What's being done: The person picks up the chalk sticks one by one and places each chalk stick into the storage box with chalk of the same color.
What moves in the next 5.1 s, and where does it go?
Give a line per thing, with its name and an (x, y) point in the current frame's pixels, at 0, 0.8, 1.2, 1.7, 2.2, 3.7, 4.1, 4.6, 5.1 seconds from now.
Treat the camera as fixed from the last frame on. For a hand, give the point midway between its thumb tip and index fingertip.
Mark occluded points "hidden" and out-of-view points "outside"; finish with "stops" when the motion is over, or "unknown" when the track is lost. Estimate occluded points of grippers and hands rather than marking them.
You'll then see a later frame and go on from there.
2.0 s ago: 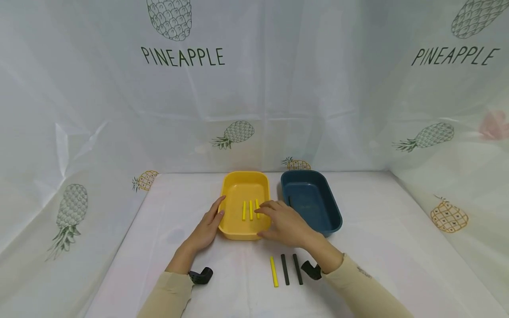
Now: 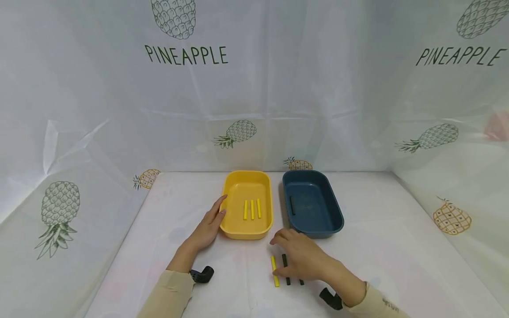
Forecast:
yellow chalk stick: (274, 270) (274, 269) (274, 269) (274, 270) (274, 270) (268, 258) (268, 255) (267, 253) (264, 244)
right hand: (273, 264) (274, 273) (273, 276) (274, 279) (273, 277) (268, 263) (266, 260) (266, 258) (263, 249)

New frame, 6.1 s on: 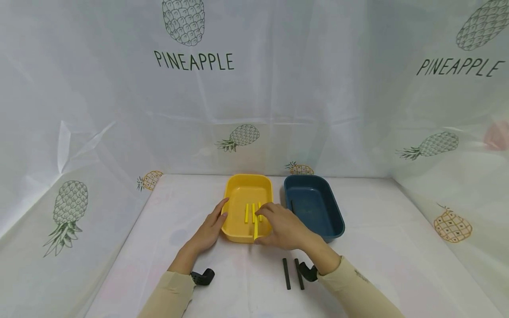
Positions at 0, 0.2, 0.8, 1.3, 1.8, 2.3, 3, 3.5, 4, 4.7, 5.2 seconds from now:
yellow chalk stick: (256, 227) (254, 225) (247, 217) (243, 212) stops
right hand: (256, 231) (254, 229) (247, 220) (243, 214) (240, 213) (238, 212) (239, 214) (239, 214) (238, 215) (236, 210) (237, 208)

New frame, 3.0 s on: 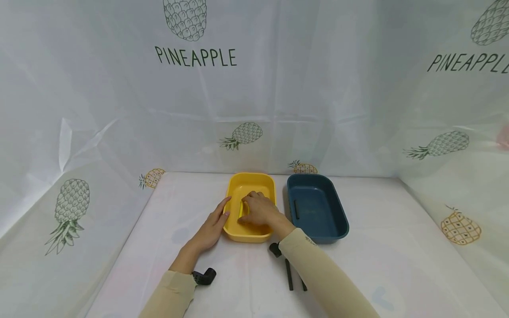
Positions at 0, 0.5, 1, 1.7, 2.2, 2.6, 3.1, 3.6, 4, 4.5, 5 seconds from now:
right hand: (241, 213) (241, 213) (241, 214) (238, 209) (239, 208) (244, 210) (256, 214) (275, 214) (286, 212) (298, 207) (317, 199)

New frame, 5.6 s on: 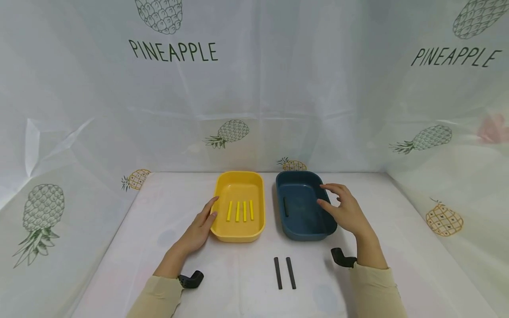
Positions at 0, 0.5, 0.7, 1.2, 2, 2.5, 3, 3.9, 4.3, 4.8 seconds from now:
right hand: (323, 195) (327, 199) (327, 200) (326, 202) stops

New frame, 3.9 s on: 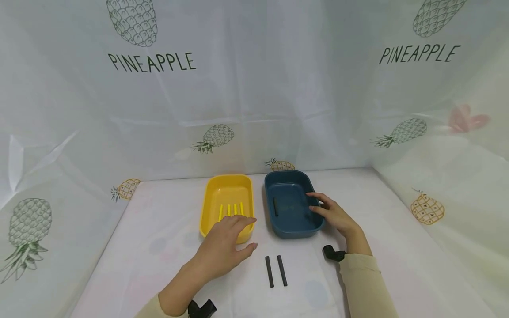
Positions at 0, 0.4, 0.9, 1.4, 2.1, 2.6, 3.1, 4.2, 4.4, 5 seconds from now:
dark green chalk stick: (270, 271) (270, 271) (270, 271) (269, 271) (270, 270) (273, 267) (276, 253) (277, 212) (276, 209) (278, 205)
left hand: (257, 237) (268, 256) (273, 273) (272, 276) (270, 276) (274, 272) (278, 258) (280, 215) (280, 211) (282, 207)

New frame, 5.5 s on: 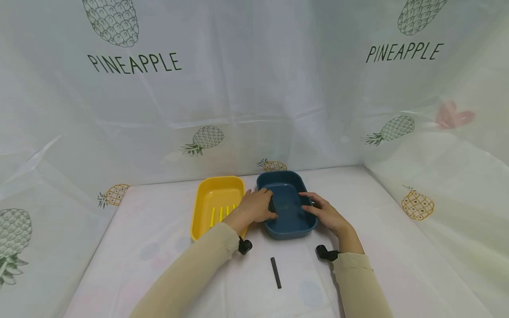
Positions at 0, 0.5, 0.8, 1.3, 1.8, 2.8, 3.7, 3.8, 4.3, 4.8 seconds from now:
left hand: (276, 207) (278, 205) (278, 205) (279, 207) (280, 206) (284, 221) (277, 269) (277, 273) (277, 278) (276, 278)

